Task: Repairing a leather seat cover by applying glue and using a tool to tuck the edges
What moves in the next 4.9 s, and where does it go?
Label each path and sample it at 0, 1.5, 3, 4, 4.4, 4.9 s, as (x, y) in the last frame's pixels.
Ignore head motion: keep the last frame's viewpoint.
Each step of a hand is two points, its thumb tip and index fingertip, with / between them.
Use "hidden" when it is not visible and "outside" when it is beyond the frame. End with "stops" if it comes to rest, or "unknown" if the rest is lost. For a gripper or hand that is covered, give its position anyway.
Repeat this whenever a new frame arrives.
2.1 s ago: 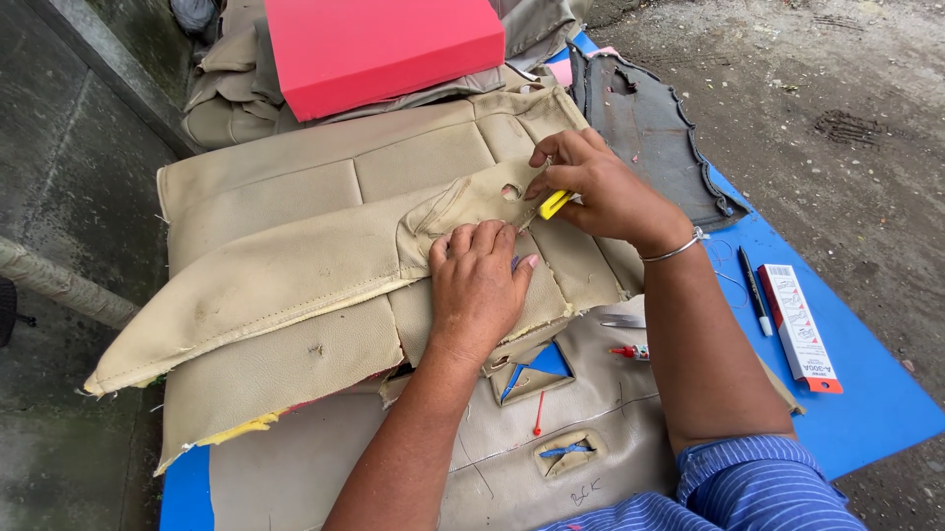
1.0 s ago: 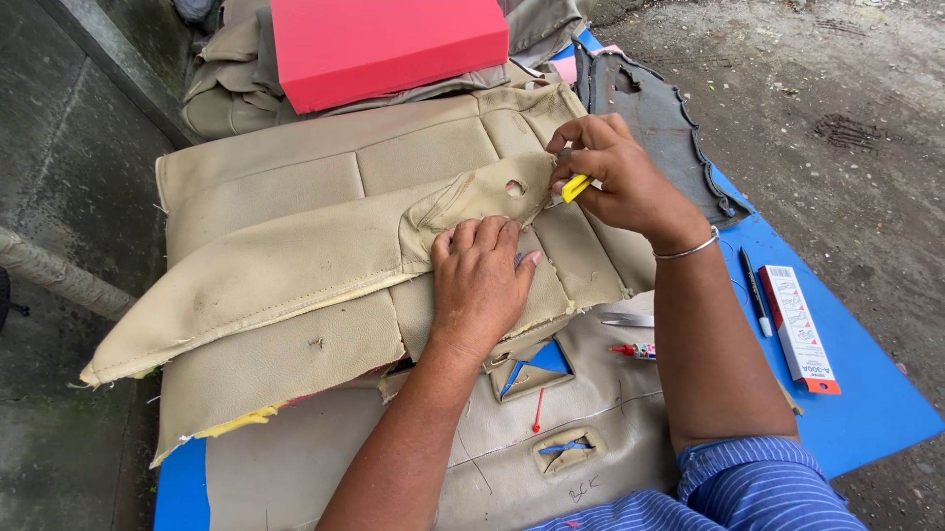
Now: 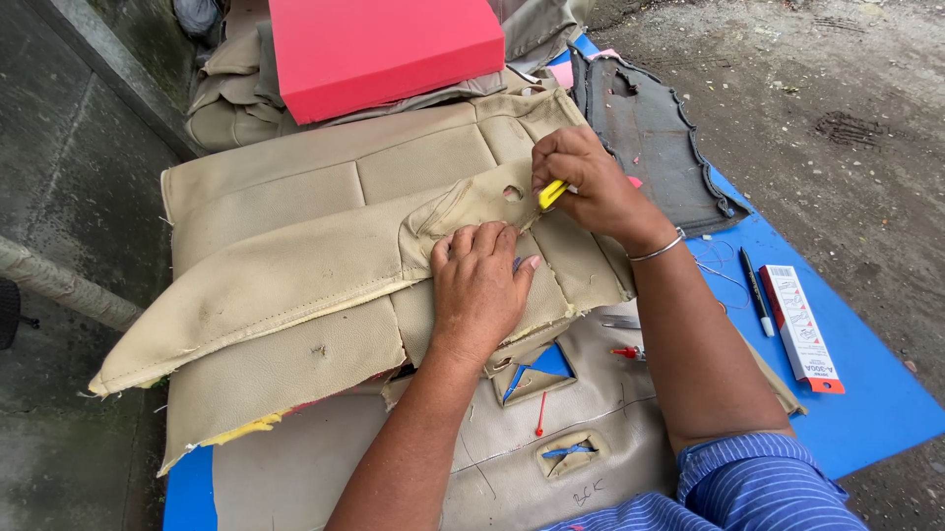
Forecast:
yellow utility knife: (551, 193) (639, 124) (597, 157) (577, 167) (552, 179) (542, 186)
left hand: (536, 264)/(514, 236) (536, 262)/(516, 233) (535, 262)/(518, 228) (535, 262)/(518, 228) (535, 263)/(516, 227) (483, 257)/(483, 245)
right hand: (530, 193)/(540, 193) (611, 125)/(615, 130) (567, 164)/(579, 164) (554, 171)/(565, 166) (520, 185)/(531, 185) (506, 197)/(514, 201)

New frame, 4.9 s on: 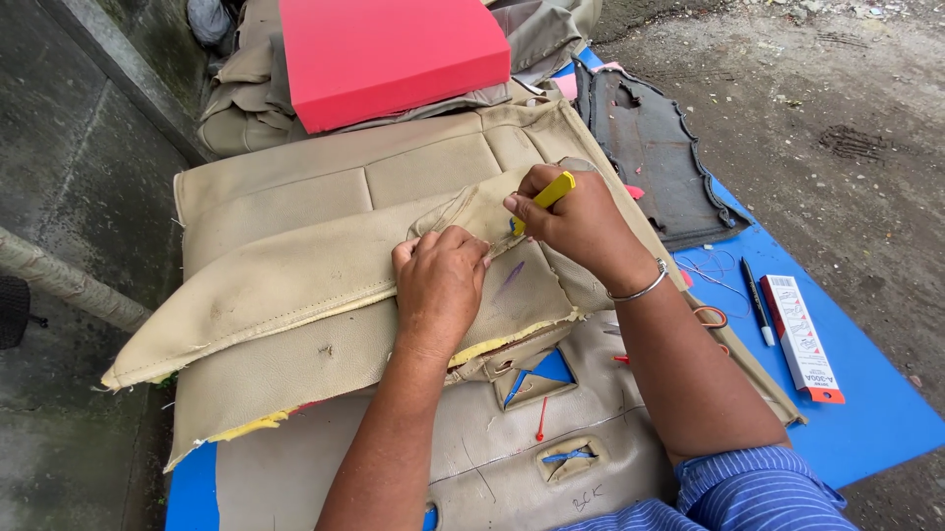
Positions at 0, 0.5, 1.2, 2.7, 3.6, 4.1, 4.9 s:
yellow utility knife: (546, 196) (525, 210) (574, 177) (540, 192) (553, 185) (568, 178) (581, 173)
long beige leather strip with holes: (345, 265) (344, 265) (352, 265) (374, 254) (411, 259) (412, 261) (459, 232)
left hand: (487, 264)/(488, 253) (486, 265)/(487, 254) (487, 265)/(488, 253) (446, 272)/(471, 251) (505, 271)/(498, 249) (496, 270)/(498, 253) (485, 283)/(478, 256)
right hand: (511, 206)/(519, 210) (496, 217)/(505, 223) (545, 177)/(555, 183) (513, 189)/(521, 200) (524, 184)/(536, 189) (543, 185)/(552, 191) (555, 174)/(565, 173)

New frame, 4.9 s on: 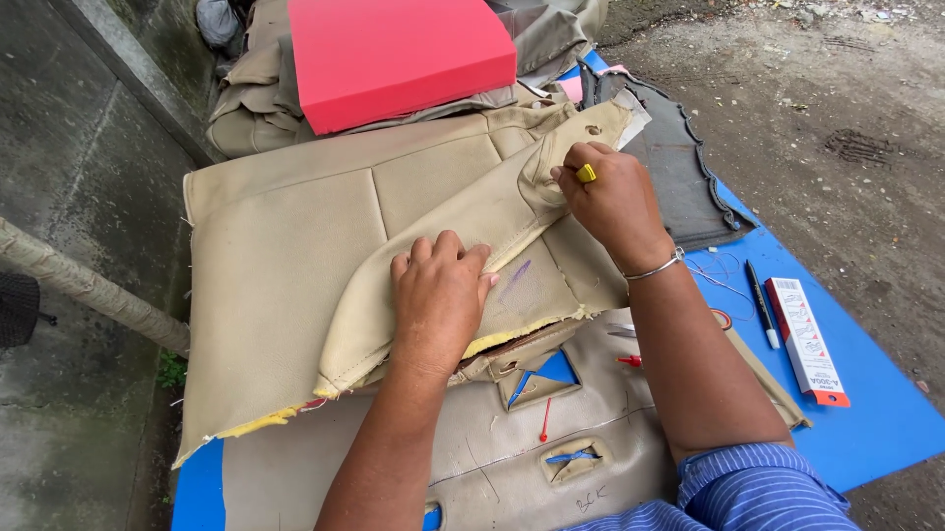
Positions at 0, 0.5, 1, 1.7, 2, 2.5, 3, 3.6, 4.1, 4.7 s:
yellow utility knife: (586, 174) (535, 210) (524, 228) (526, 220) (528, 206) (505, 234) (454, 298) (454, 297) (482, 273) (532, 222)
left hand: (490, 282)/(484, 255) (489, 271)/(490, 267) (492, 272)/(486, 269) (447, 283)/(451, 260) (447, 284)/(449, 260) (447, 281)/(450, 260) (414, 301)/(419, 272) (384, 309)/(412, 274) stops
right hand: (561, 175)/(570, 174) (499, 217)/(504, 221) (493, 240)/(500, 239) (489, 216)/(496, 223) (501, 213)/(514, 216) (476, 239)/(485, 237) (417, 304)/(418, 291) (424, 305)/(426, 299) (463, 273)/(462, 277) (510, 234)/(513, 230)

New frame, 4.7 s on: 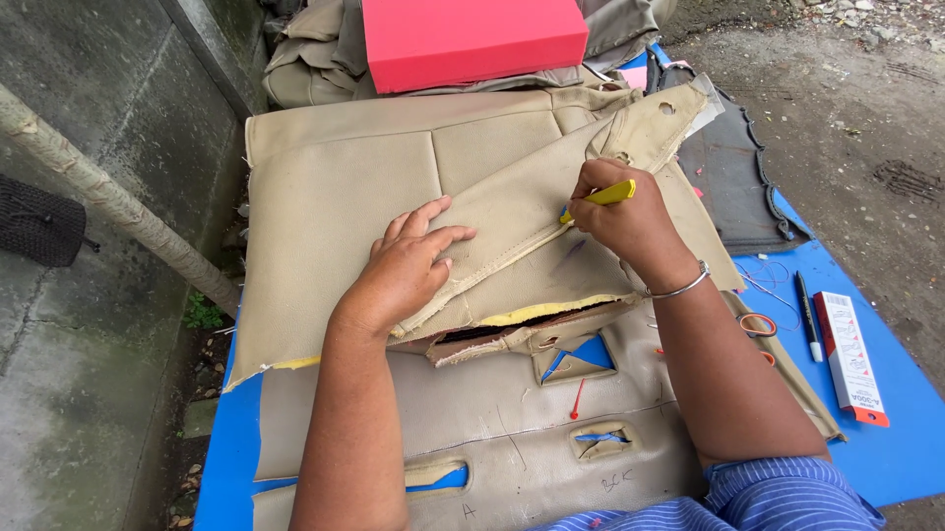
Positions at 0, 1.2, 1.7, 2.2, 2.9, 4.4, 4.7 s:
yellow utility knife: (602, 198) (575, 212) (525, 268) (516, 296) (573, 229) (551, 241) (575, 211)
long beige leather strip with holes: (523, 199) (573, 167) (568, 179) (567, 182) (567, 177) stops
left hand: (446, 267)/(471, 237) (471, 274)/(478, 259) (474, 283)/(474, 259) (472, 284)/(475, 258) (469, 282)/(486, 259) (475, 290)/(484, 260) (476, 282)/(485, 258)
right hand: (577, 207)/(582, 204) (548, 215)/(552, 206) (497, 274)/(497, 274) (483, 297)/(485, 301) (545, 251)/(538, 232) (519, 245)/(516, 251) (544, 228)/(544, 224)

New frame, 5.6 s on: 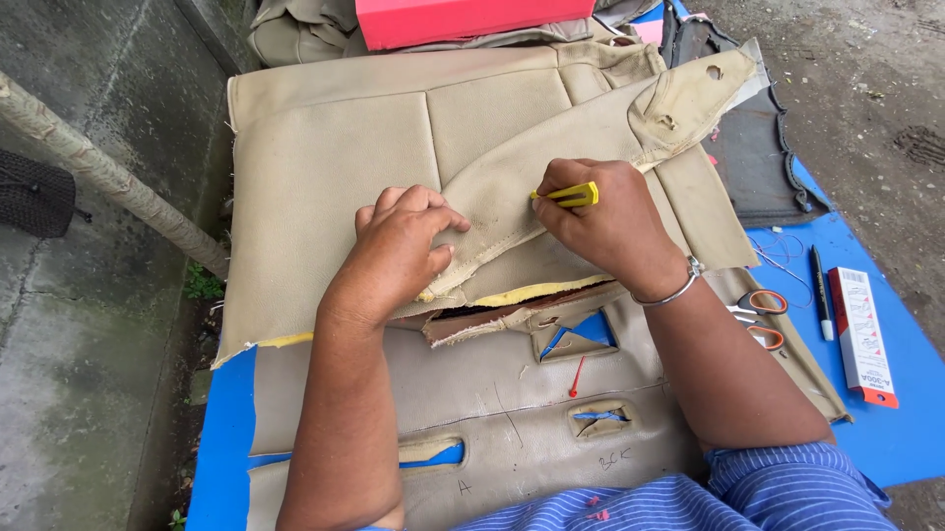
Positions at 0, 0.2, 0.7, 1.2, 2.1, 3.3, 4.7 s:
yellow utility knife: (570, 195) (529, 243) (549, 220) (586, 191) (592, 206) (589, 222) (580, 228)
long beige leather strip with holes: (561, 153) (563, 158) (561, 159) (558, 161) (557, 162) (566, 157) (525, 177)
left hand: (444, 256)/(459, 234) (448, 256)/(473, 241) (464, 241)/(471, 235) (460, 243)/(468, 230) (517, 249)/(517, 217) (512, 246)/(514, 236) (444, 260)/(436, 206)
right hand: (541, 202)/(543, 199) (499, 250)/(498, 242) (523, 227)/(523, 225) (559, 205)/(566, 206) (574, 207)/(574, 205) (541, 218)/(553, 218) (549, 225)/(554, 220)

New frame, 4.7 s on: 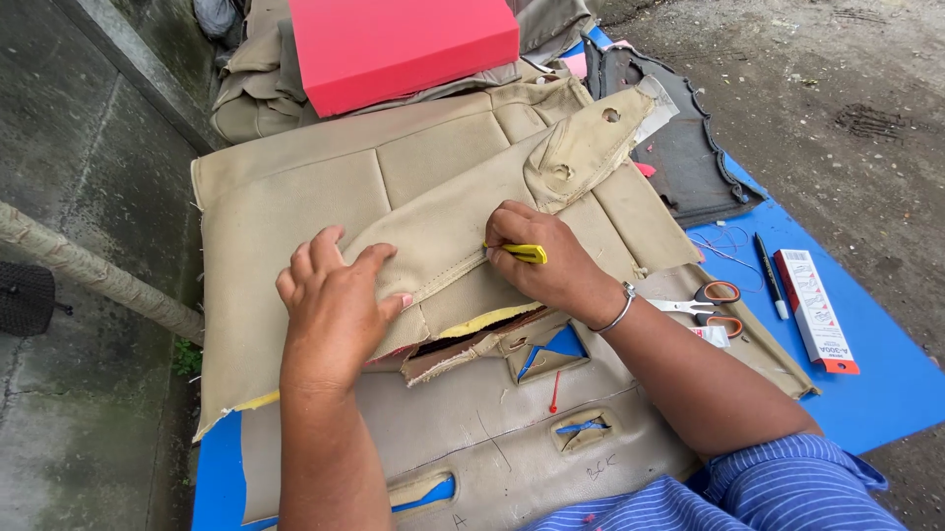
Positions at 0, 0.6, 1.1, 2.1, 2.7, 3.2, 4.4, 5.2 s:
yellow utility knife: (521, 252) (547, 222) (564, 211) (545, 233) (530, 243) (593, 189) (605, 175) (557, 175)
long beige leather strip with holes: (465, 214) (463, 218) (460, 215) (456, 212) (457, 210) (460, 216) (435, 220) (415, 242)
left hand: (402, 301)/(387, 252) (476, 271)/(475, 265) (475, 271)/(473, 265) (496, 252)/(495, 221) (493, 254)/(491, 235) (501, 255)/(494, 250) (465, 261)/(461, 257) (537, 250)/(522, 230)
right hand: (493, 253)/(496, 248) (518, 221)/(525, 215) (532, 218)/(537, 214) (524, 218)/(533, 210) (515, 226)/(522, 227) (561, 161)/(543, 170) (565, 154)/(563, 176) (531, 201)/(530, 180)

